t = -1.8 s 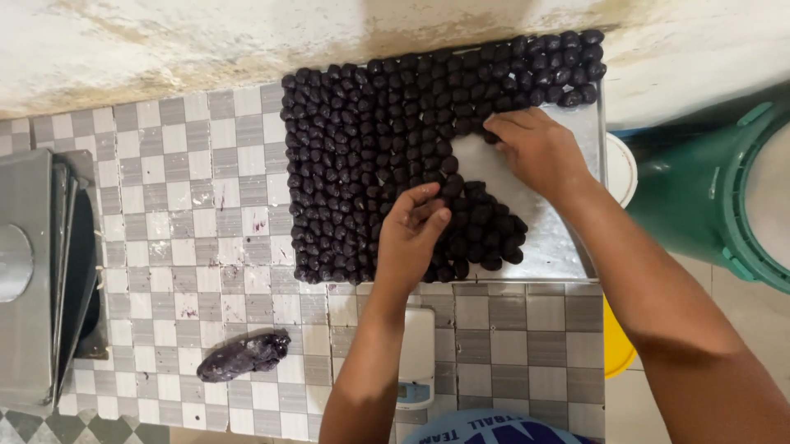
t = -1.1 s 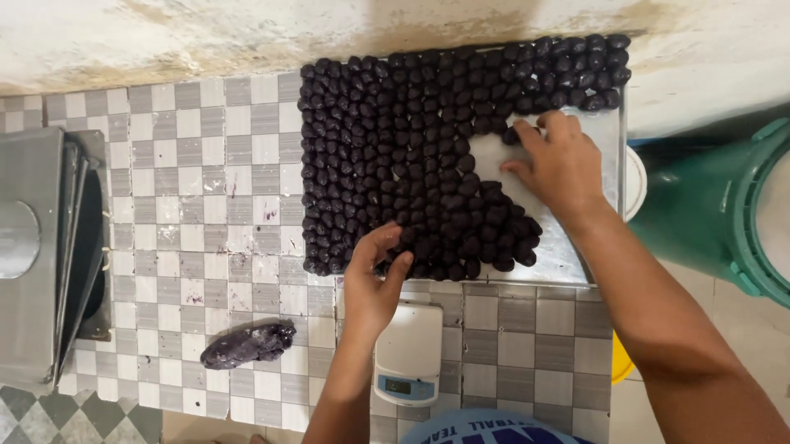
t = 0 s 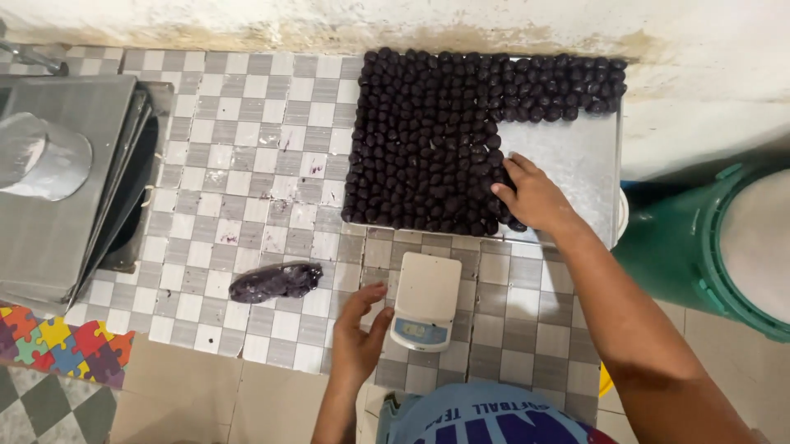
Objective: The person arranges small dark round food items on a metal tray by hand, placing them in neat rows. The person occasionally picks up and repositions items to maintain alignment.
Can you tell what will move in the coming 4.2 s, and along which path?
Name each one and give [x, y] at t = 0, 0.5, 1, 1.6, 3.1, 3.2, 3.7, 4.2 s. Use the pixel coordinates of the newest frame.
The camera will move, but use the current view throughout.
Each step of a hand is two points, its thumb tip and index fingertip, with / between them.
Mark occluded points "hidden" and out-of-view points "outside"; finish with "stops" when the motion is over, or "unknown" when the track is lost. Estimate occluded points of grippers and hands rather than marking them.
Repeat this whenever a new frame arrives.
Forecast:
dark purple dough ball: hidden [516, 206] [467, 264] [413, 293] [428, 308] [427, 308] [419, 305] [431, 276]
handful of dark purple dough balls: hidden hidden hidden [501, 193] [508, 225] [521, 212] [624, 146] [591, 127]
left hand: [389, 311]/[385, 292] [423, 321]/[424, 301] [428, 261]/[443, 244] [405, 280]/[412, 271] [439, 299]/[445, 288] [439, 299]/[443, 288] [418, 295]/[422, 286] [436, 269]/[439, 261]
right hand: [495, 185]/[508, 159] [512, 217]/[516, 197] [468, 291]/[463, 258] [496, 217]/[494, 201] [514, 226]/[499, 212] [530, 200]/[511, 195] [612, 150]/[614, 135] [580, 136]/[598, 117]

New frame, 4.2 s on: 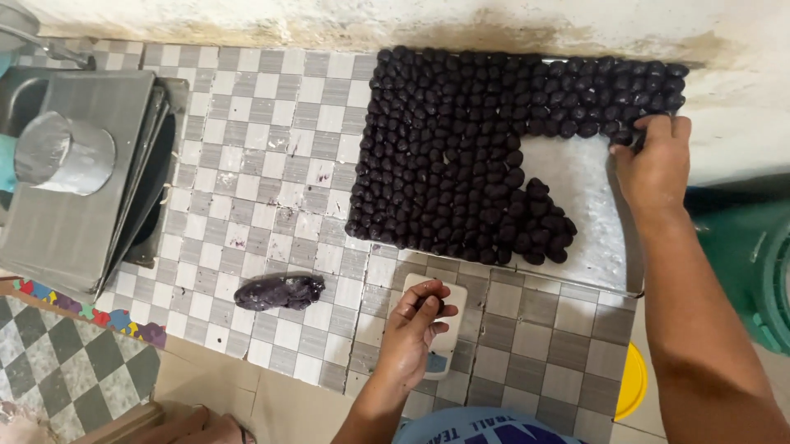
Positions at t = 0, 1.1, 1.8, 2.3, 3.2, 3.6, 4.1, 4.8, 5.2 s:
dark purple dough ball: [428, 303] [438, 306] [439, 305] [453, 269] [411, 290] [431, 279] [453, 267] [501, 184] [501, 153]
handful of dark purple dough balls: [632, 138] [647, 135] [609, 129] hidden hidden hidden hidden hidden hidden
pair of dark purple dough balls: hidden hidden hidden [535, 194] [568, 165] [537, 199] [558, 161] [524, 174] [546, 143]
left hand: [434, 297]/[439, 287] [447, 301]/[451, 290] [446, 300]/[451, 288] [456, 266]/[461, 251] [415, 286]/[419, 274] [454, 285]/[451, 262] [470, 262]/[472, 255] [510, 190]/[498, 153] [502, 165]/[505, 137]
right hand: [618, 147]/[641, 128] [651, 144]/[652, 129] [611, 140]/[604, 139] [526, 200]/[532, 180] [567, 170]/[563, 152] [528, 220]/[518, 187] [546, 173]/[546, 141] [521, 176]/[521, 166] [543, 149]/[547, 138]

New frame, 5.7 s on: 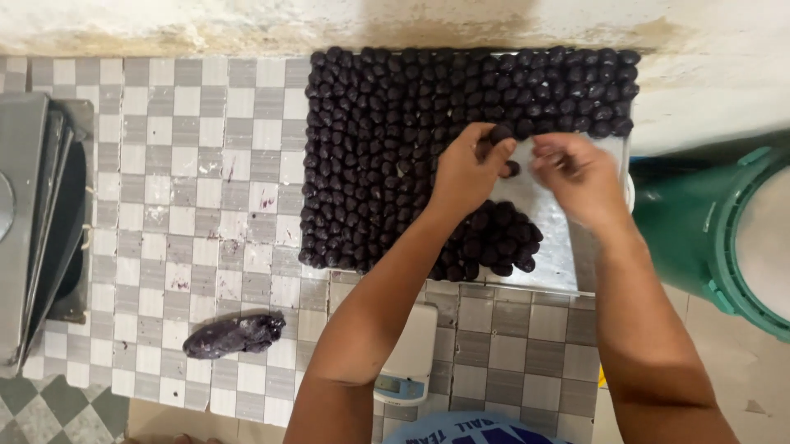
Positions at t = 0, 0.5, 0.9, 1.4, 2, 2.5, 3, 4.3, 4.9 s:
dark purple dough ball: [499, 136] [523, 145] hidden hidden hidden hidden hidden hidden hidden
handful of dark purple dough balls: hidden hidden hidden hidden [474, 219] [574, 140] [559, 141] hidden hidden
handful of dark purple dough balls: hidden hidden hidden hidden hidden hidden hidden [557, 247] [594, 148]
left hand: [511, 143]/[500, 135] [511, 153]/[514, 125] [470, 207]/[468, 182] [458, 215]/[466, 192] [447, 228]/[453, 206] [551, 137]/[557, 136] [470, 168]/[473, 154] [512, 286]/[529, 235] [560, 260]/[554, 219]
right hand: [533, 163]/[533, 143] [543, 160]/[546, 134] [528, 155]/[531, 131] [485, 198]/[464, 190] [453, 229]/[458, 208] [573, 160]/[581, 128] [545, 153]/[560, 130] [540, 265]/[541, 234] [593, 164]/[592, 136]

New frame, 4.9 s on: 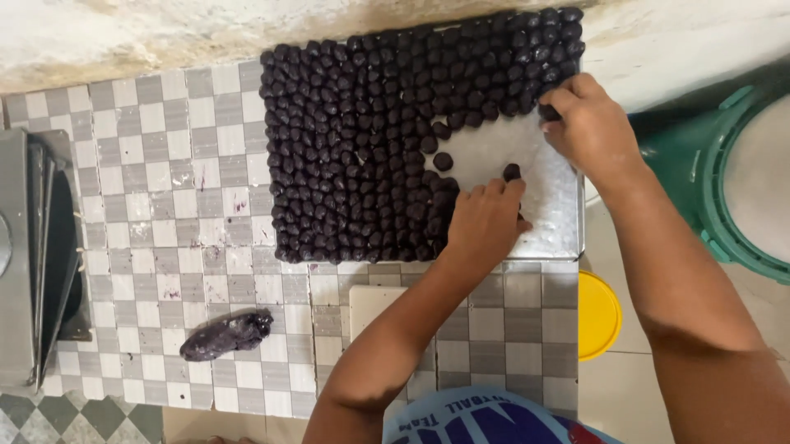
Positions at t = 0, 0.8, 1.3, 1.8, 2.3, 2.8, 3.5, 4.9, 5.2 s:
handful of dark purple dough balls: [549, 111] [554, 105] [528, 92] hidden hidden hidden hidden hidden hidden
dark purple dough ball: [443, 162] [443, 162] [443, 162] [443, 162] [443, 162] [443, 162] [432, 146] [434, 135] [444, 138]
left hand: [529, 228]/[517, 188] [512, 213]/[511, 197] [499, 214]/[502, 209] [496, 214]/[500, 212] [468, 217]/[470, 208] [437, 219]/[435, 210] [390, 159]/[388, 157] [384, 157]/[388, 154] [433, 146]/[430, 126]
right hand: [551, 128]/[545, 99] [562, 117]/[560, 98] [515, 119]/[521, 96] [470, 132]/[479, 79] [440, 136]/[428, 127] [535, 114]/[544, 89] [433, 149]/[445, 144] [430, 141]/[428, 129] [448, 153]/[448, 129]

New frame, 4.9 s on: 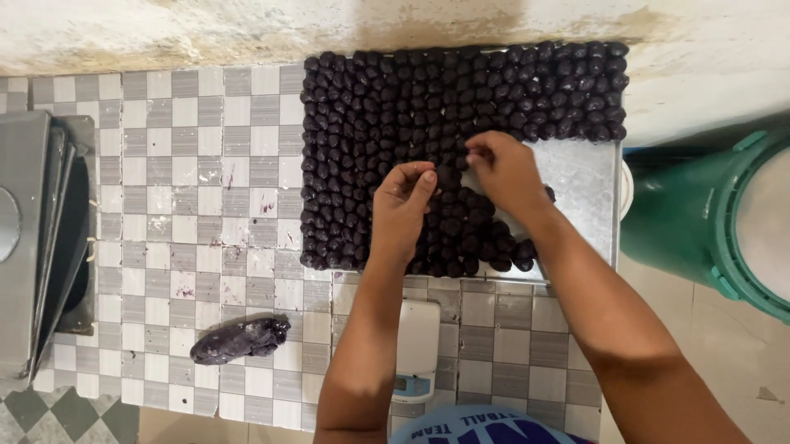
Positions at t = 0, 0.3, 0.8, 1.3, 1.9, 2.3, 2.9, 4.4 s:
dark purple dough ball: [474, 153] [487, 157] [497, 154] hidden hidden hidden hidden hidden
dark purple dough ball: [548, 194] [546, 197] [543, 203] [541, 209] [526, 145] hidden hidden hidden
dark purple dough ball: hidden hidden hidden hidden hidden hidden [427, 279] [445, 305]
left hand: [431, 172]/[433, 169] [479, 164]/[476, 145] [479, 154]/[476, 149] [520, 260]/[523, 243] [503, 254]/[506, 255] [494, 249]/[504, 240] [417, 281]/[419, 258] [451, 309]/[447, 282]
right hand: [469, 159]/[468, 147] [490, 172]/[492, 149] [496, 168]/[499, 148] [532, 227]/[534, 199] [524, 155]/[515, 159] [529, 272]/[516, 238] [569, 164]/[570, 156] [546, 159]/[551, 145]

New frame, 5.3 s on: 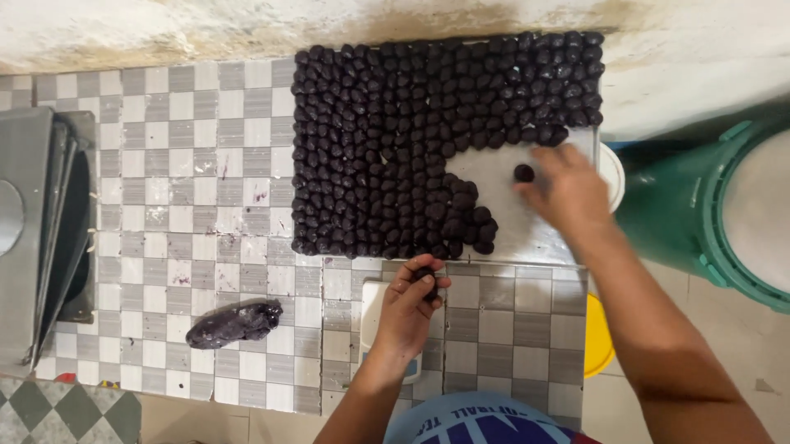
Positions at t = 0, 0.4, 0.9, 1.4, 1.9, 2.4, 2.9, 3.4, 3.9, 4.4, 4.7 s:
dark purple dough ball: [425, 280] [429, 276] [471, 276] [599, 141] hidden hidden hidden hidden hidden hidden hidden
dark purple dough ball: [523, 174] [576, 136] [571, 133] [571, 133] hidden hidden hidden hidden hidden hidden hidden
dark purple dough ball: hidden hidden hidden hidden hidden [496, 228] [499, 193] [499, 175] hidden hidden hidden
dark purple dough ball: hidden hidden hidden hidden hidden hidden hidden [407, 213] [400, 259] [382, 306] [381, 320]
dark purple dough ball: hidden hidden hidden hidden hidden hidden hidden hidden hidden [425, 276] [448, 287]
left hand: [431, 278]/[429, 259] [436, 280]/[435, 255] [473, 289]/[441, 231] [468, 278]/[458, 227] [424, 220]/[419, 180] [463, 200]/[462, 189] [458, 198]/[458, 185] [413, 218]/[408, 203] [394, 270]/[396, 240] [404, 306]/[392, 283] [371, 314]/[387, 302]
right hand: [522, 190]/[532, 155] [570, 146]/[574, 127] [486, 275]/[468, 265] [600, 147]/[609, 141] [467, 244]/[470, 200] [489, 246]/[491, 220] [492, 223]/[495, 188] [497, 188]/[493, 166] [435, 200]/[425, 176] [427, 284]/[423, 259] [450, 292]/[440, 271]

